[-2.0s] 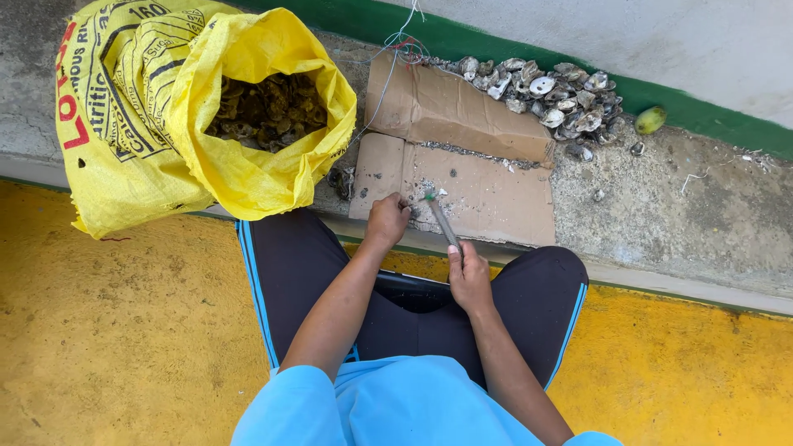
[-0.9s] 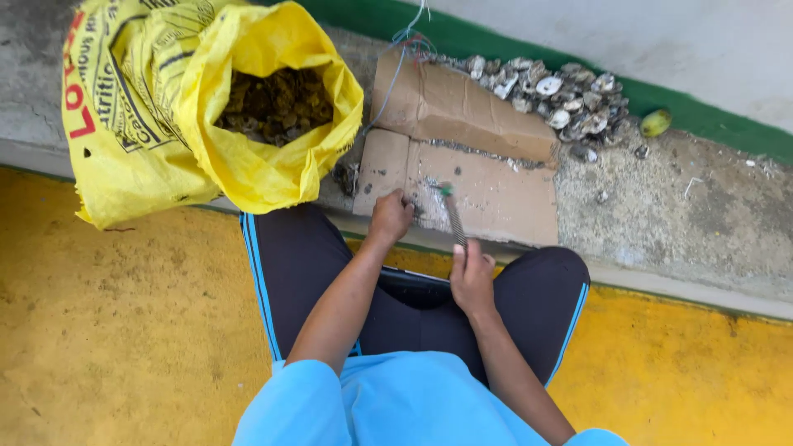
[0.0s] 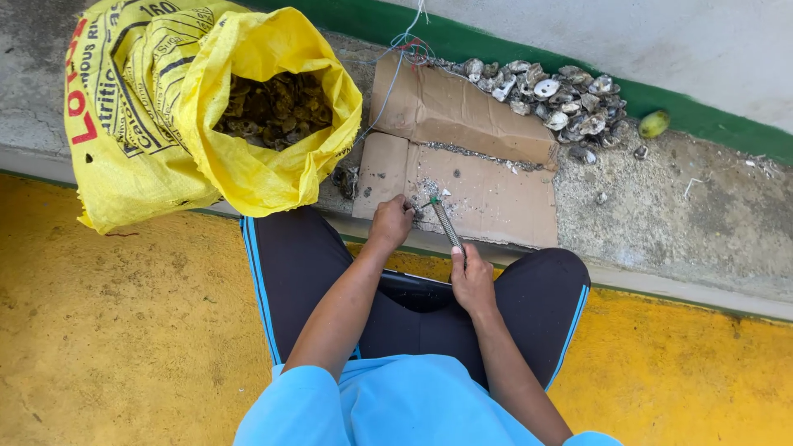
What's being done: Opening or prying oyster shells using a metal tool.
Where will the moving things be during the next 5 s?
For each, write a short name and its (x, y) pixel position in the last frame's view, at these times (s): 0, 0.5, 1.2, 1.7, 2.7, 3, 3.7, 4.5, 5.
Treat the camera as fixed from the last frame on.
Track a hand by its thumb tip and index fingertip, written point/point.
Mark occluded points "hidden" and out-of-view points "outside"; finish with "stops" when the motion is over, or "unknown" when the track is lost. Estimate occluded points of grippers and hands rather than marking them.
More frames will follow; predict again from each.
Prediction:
metal rod tool with spike and green band: (447, 227) (448, 228) (518, 235) (511, 225) (491, 216) (501, 215) (512, 213) (497, 215) (511, 217)
small grey oyster shell: (411, 208) (412, 211) (499, 194) hidden hidden hidden hidden hidden hidden
oyster shell with white interior: hidden hidden hidden (359, 153) (457, 245) (463, 245) (476, 244) (466, 247) (470, 245)
dark rounded oyster shell: hidden hidden hidden hidden (451, 244) (448, 239) (446, 236) (366, 181) (360, 186)
left hand: (412, 211)/(408, 208) (413, 213)/(408, 209) (485, 197)/(489, 187) (372, 189)/(366, 156) (450, 261)/(453, 229) (445, 247)/(446, 223) (439, 232)/(448, 221) (395, 193)/(384, 173) (462, 262)/(463, 238)
right hand: (456, 248)/(458, 247) (459, 249)/(458, 255) (516, 247)/(502, 251) (511, 241)/(496, 245) (467, 243)/(472, 248) (473, 245)/(480, 247) (487, 242)/(488, 245) (475, 246)/(480, 246) (477, 242)/(489, 246)

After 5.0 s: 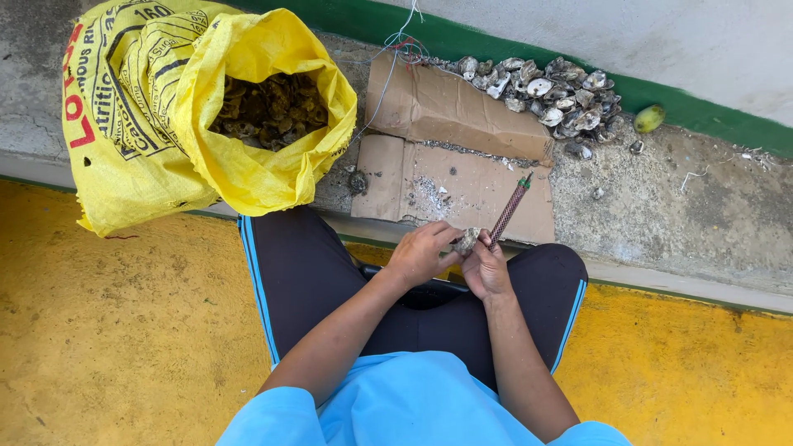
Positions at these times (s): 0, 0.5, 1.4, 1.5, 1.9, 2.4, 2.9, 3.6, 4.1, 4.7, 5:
metal rod tool with spike and green band: (508, 212) (462, 217) (453, 220) (453, 219) (449, 224) (476, 213) (471, 217) (446, 235) (447, 231) (460, 227) (455, 208)
oyster shell with white interior: (467, 242) (417, 208) (421, 208) (420, 208) (422, 208) (422, 204) (424, 216) (423, 216) (424, 213) (423, 223) (421, 204)
left hand: (459, 258)/(460, 234) (418, 216)/(417, 200) (427, 219)/(415, 204) (427, 219)/(417, 204) (429, 217)/(418, 202) (428, 220)/(415, 208) stops
right hand: (475, 238)/(486, 242) (474, 242)/(471, 254) (458, 246)/(463, 243) (460, 245)/(465, 241) (465, 244)/(470, 239) (473, 243)/(477, 235) (466, 246)/(470, 240) (459, 256)/(465, 252) (464, 249)/(473, 238) (462, 248)/(467, 236) (461, 244)/(469, 231)

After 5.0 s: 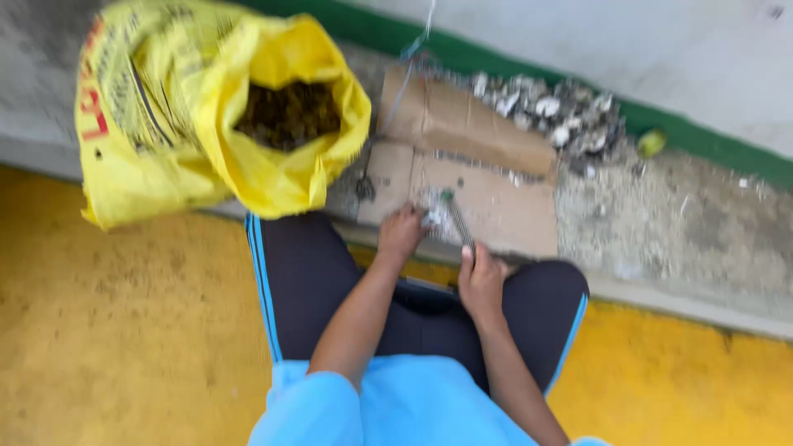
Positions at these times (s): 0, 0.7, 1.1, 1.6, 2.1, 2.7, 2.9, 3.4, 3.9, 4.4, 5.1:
metal rod tool with spike and green band: (460, 223) (623, 258) (622, 263) (584, 287) (555, 246) (449, 241) (456, 237) (453, 237) (464, 243) (481, 229) (445, 254)
oyster shell with white interior: (425, 218) (419, 227) (420, 228) (417, 232) (419, 225) (419, 224) (418, 221) (419, 225) (417, 229) (416, 219) (418, 232)
left hand: (432, 238)/(422, 221) (423, 219)/(417, 221) (422, 219)/(417, 213) (416, 223)/(415, 212) (425, 237)/(418, 210) (419, 235)/(414, 214) (420, 235)/(414, 212) (420, 236)/(403, 198) (419, 237)/(403, 200) (418, 244)/(404, 208) (418, 243)/(399, 206)
right hand: (465, 258)/(473, 246) (634, 281)/(628, 281) (627, 290)/(614, 296) (602, 306)/(598, 304) (563, 273)/(554, 272) (459, 264)/(467, 258) (457, 263)/(464, 255) (460, 266)/(467, 254) (463, 275)/(469, 263) (472, 263)/(483, 250) (462, 272)/(467, 257)

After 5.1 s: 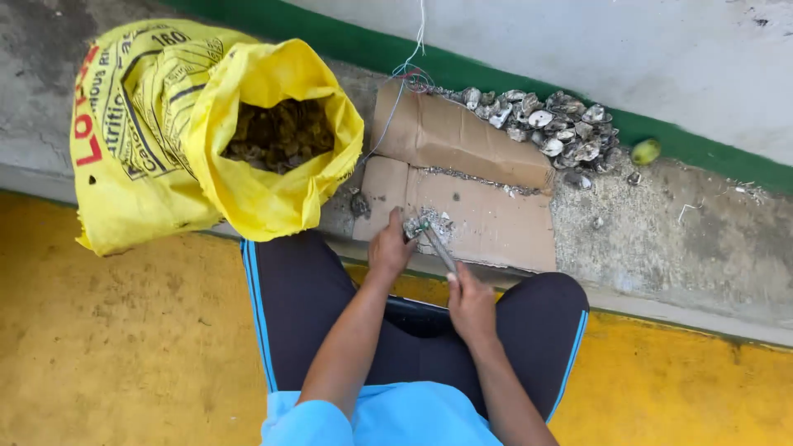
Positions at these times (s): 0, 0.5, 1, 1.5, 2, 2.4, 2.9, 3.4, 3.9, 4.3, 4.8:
metal rod tool with spike and green band: (440, 249) (476, 234) (494, 245) (473, 244) (464, 243) (461, 245) (440, 241) (453, 230) (448, 236) (446, 240) (540, 247)
oyster shell with white interior: (414, 227) (412, 228) (426, 211) (424, 213) (412, 214) (412, 215) (417, 220) (419, 215) (421, 223) (421, 219) (422, 258)
left hand: (414, 238)/(395, 200) (414, 230)/(405, 207) (414, 202)/(418, 223) (415, 211)/(407, 222) (421, 227)/(409, 210) (423, 226)/(404, 202) (420, 238)/(412, 208) (419, 237)/(414, 212) (420, 236)/(412, 214) (420, 236)/(412, 213) (424, 264)/(417, 246)
right hand: (457, 267)/(462, 253) (477, 264)/(482, 253) (494, 278)/(487, 269) (477, 274)/(475, 265) (472, 273)/(472, 264) (468, 273)/(469, 265) (452, 266)/(457, 252) (455, 262)/(460, 248) (454, 265)/(460, 250) (453, 270)/(457, 256) (532, 286)/(527, 272)

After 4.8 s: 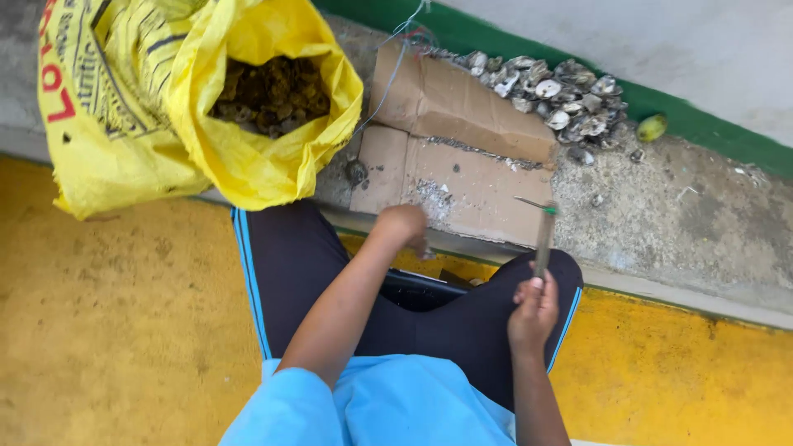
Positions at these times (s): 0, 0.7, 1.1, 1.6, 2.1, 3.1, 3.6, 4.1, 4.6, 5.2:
metal rod tool with spike and green band: (544, 242) (540, 247) (537, 248) (533, 244) (533, 243) (493, 235) (420, 212) (420, 210) (411, 208) (401, 170)
dark rounded oyster shell: (356, 172) (353, 170) (381, 185) (384, 195) (381, 192) (374, 188) (373, 191) (372, 189) stops
left hand: (424, 256)/(417, 237) (352, 185)/(364, 171) (377, 172)/(384, 172) (390, 197)/(392, 173) (382, 210)/(377, 175) (379, 200)/(370, 177) stops
right hand: (534, 281)/(529, 266) (537, 280)/(527, 268) (533, 282)/(525, 271) (530, 281)/(523, 268) (530, 279)/(524, 267) (498, 270)/(491, 259) (430, 239)/(420, 239) (429, 234)/(416, 235) (421, 230)/(407, 232) (404, 201)/(391, 200)

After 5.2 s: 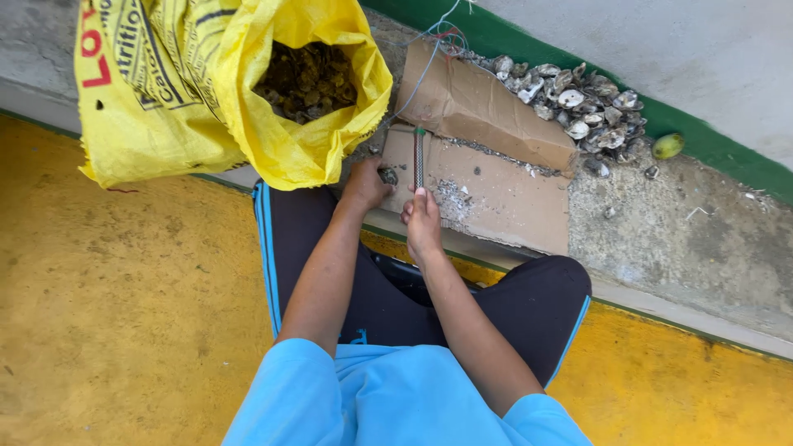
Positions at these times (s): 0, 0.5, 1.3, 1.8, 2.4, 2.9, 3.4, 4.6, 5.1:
metal rod tool with spike and green band: (420, 161) (452, 200) (448, 213) (456, 209) (499, 223) (470, 232) (470, 228) (474, 230) (512, 218)
dark rounded oyster shell: (387, 175) (385, 174) (381, 178) (382, 170) (431, 183) (448, 203) stops
left hand: (392, 191)/(384, 169) (396, 183)/(382, 164) (374, 157)/(370, 156) (386, 169)/(382, 157) (437, 184)/(433, 180) (439, 209)/(432, 183) (441, 216)/(437, 204) (447, 223)/(440, 207) (447, 221)/(440, 204)
right hand: (421, 192)/(407, 191) (457, 232)/(447, 227) (455, 242)/(445, 238) (461, 240)/(451, 235) (504, 253)/(494, 251) (474, 259)/(477, 258) (475, 255)/(476, 254) (489, 255)/(487, 254) (499, 257)/(497, 252)

